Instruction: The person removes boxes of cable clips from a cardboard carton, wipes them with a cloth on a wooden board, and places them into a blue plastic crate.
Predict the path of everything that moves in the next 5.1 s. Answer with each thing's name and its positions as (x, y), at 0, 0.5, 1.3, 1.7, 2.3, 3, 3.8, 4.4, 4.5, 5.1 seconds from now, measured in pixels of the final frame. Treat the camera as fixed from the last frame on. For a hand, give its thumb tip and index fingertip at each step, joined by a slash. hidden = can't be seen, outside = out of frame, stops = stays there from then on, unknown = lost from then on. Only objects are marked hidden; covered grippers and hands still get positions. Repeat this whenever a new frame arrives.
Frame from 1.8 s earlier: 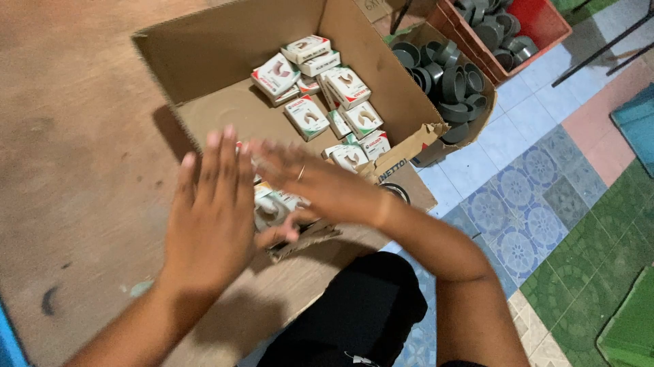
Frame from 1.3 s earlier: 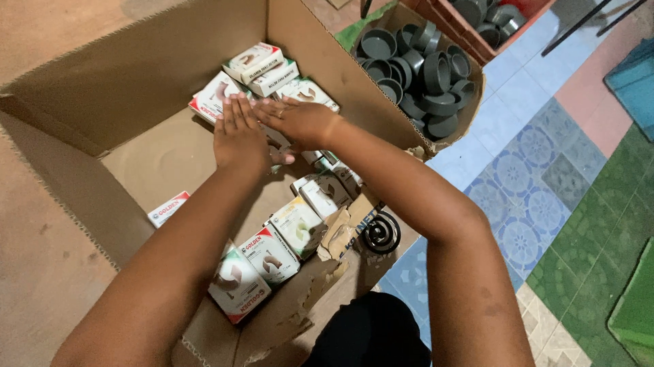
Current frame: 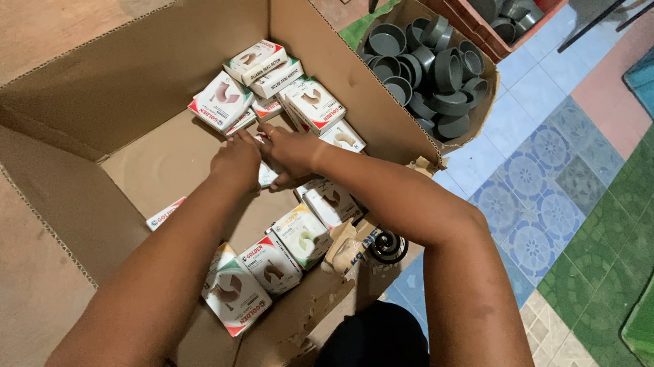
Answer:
small white Golden cable clips box: (263, 166) (268, 156) outside outside outside outside outside outside outside outside
left hand: (254, 188)/(236, 134) (253, 161)/(243, 118) outside outside outside outside outside outside outside outside
right hand: (273, 186)/(263, 146) (289, 174)/(264, 133) outside outside outside (157, 365)/(132, 364) (165, 362)/outside outside outside outside

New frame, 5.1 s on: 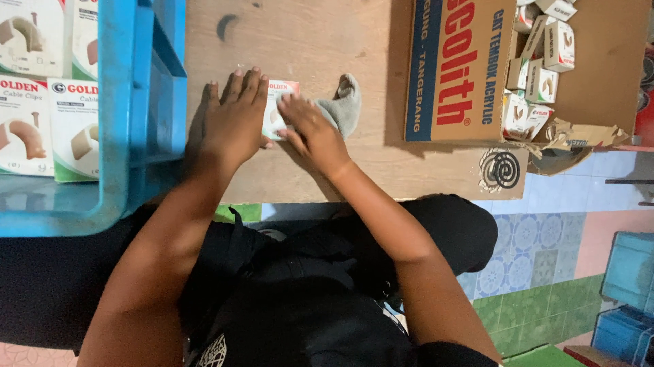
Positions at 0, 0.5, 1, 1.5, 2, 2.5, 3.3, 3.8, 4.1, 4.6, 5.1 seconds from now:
left hand: (268, 140)/(264, 77) (269, 143)/(257, 69) (270, 144)/(261, 74) (268, 143)/(269, 80) (274, 154)/(270, 83) (278, 154)/(270, 86) (264, 144)/(261, 72) stops
right hand: (279, 131)/(279, 103) (266, 116)/(267, 88) (261, 119)/(259, 91) (268, 142)/(266, 119) (295, 155)/(286, 145) (292, 150)/(283, 142) (264, 145)/(261, 112) (272, 153)/(267, 126) (271, 132)/(270, 110) (275, 126)/(274, 104) (289, 128)/(277, 112)

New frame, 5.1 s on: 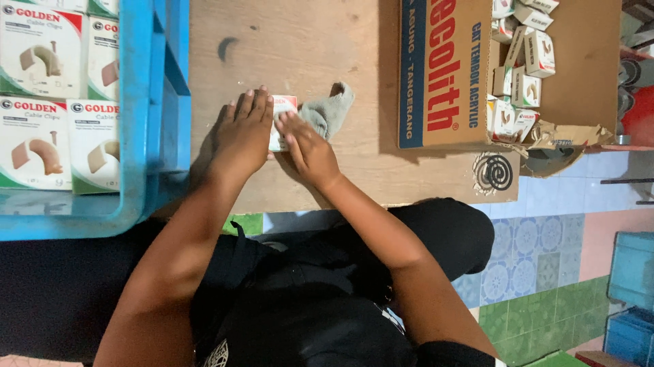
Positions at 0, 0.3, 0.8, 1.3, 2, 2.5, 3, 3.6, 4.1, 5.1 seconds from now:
right hand: (287, 135)/(276, 121) (295, 110)/(282, 98) (295, 119)/(284, 108) (278, 148)/(273, 142) (289, 146)/(283, 145) (273, 119)/(268, 108) (274, 110)/(269, 104) (284, 133)/(275, 122) (293, 129)/(284, 116) (276, 152)/(270, 150)

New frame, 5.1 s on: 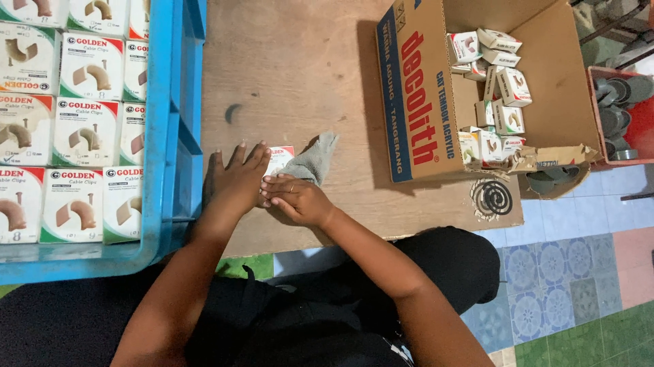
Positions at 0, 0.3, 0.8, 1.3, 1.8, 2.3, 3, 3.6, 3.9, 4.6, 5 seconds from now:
left hand: (266, 202)/(267, 152) (270, 204)/(267, 152) (270, 199)/(262, 142) (267, 198)/(262, 142) (267, 197)/(263, 146) (267, 195)/(263, 147) (269, 194)/(264, 146) (268, 192)/(265, 144) (268, 197)/(265, 145) (259, 192)/(261, 146) (263, 196)/(255, 138)
right hand: (272, 198)/(267, 196) (288, 197)/(280, 198) (271, 187)/(270, 183) (269, 176)/(270, 170) (276, 166)/(274, 156) (281, 168)/(274, 163) (280, 185)/(272, 176) (287, 194)/(278, 190) (296, 199)/(285, 197) (270, 194)/(275, 196) (262, 167)/(264, 162)

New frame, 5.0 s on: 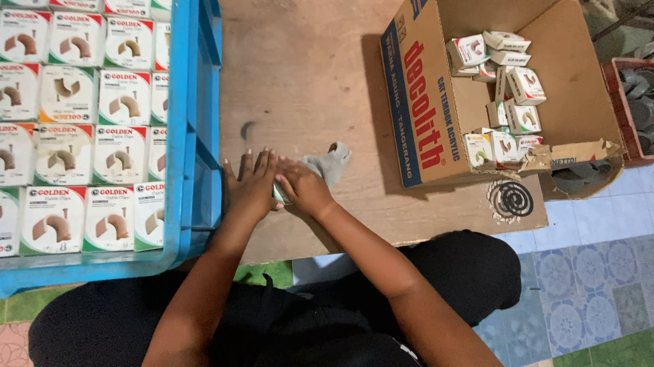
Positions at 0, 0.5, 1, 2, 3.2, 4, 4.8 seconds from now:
left hand: (279, 204)/(270, 152) (281, 205)/(276, 159) (281, 203)/(277, 160) (280, 205)/(273, 153) (283, 203)/(279, 163) stops
right hand: (275, 177)/(278, 173) (288, 175)/(282, 163) (290, 191)/(284, 179) (288, 203)/(286, 202) (307, 201)/(296, 197) (294, 201)/(290, 200) (289, 187)/(284, 178)

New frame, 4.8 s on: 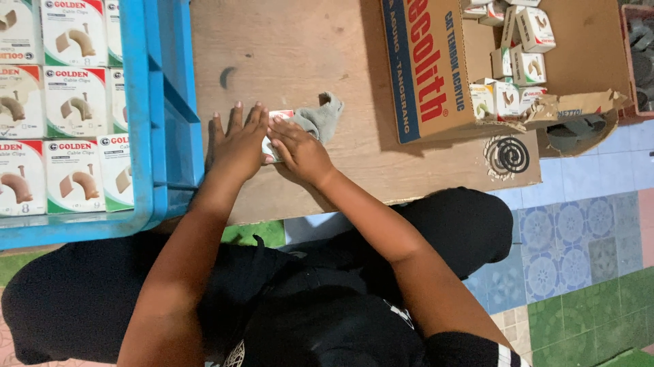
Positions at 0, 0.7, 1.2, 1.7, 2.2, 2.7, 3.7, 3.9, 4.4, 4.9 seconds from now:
small white Golden cable clips box: (276, 136) (277, 136) (278, 135) (276, 138) (282, 123) (283, 118) (276, 130) stops
grey cloth glove with red cuff: (318, 121) (322, 122) (321, 129) (329, 136) (329, 136) (329, 136) (329, 149) (325, 147) (326, 135) (325, 133)
left hand: (268, 157)/(263, 111) (268, 156)/(263, 114) (273, 158)/(263, 114) (272, 164)/(264, 118) (274, 133)/(275, 99) (275, 123)/(275, 120) (272, 156)/(276, 131) (272, 157)/(276, 132) (273, 159)/(268, 120) (275, 160)/(268, 122)
right hand: (273, 142)/(267, 131) (285, 141)/(277, 135) (288, 159)/(280, 151) (284, 168)/(279, 113) (291, 146)/(281, 108) (293, 131)/(304, 93) (313, 164)/(298, 148) (302, 149)/(295, 134) (312, 158)/(287, 134) (289, 164)/(279, 142)

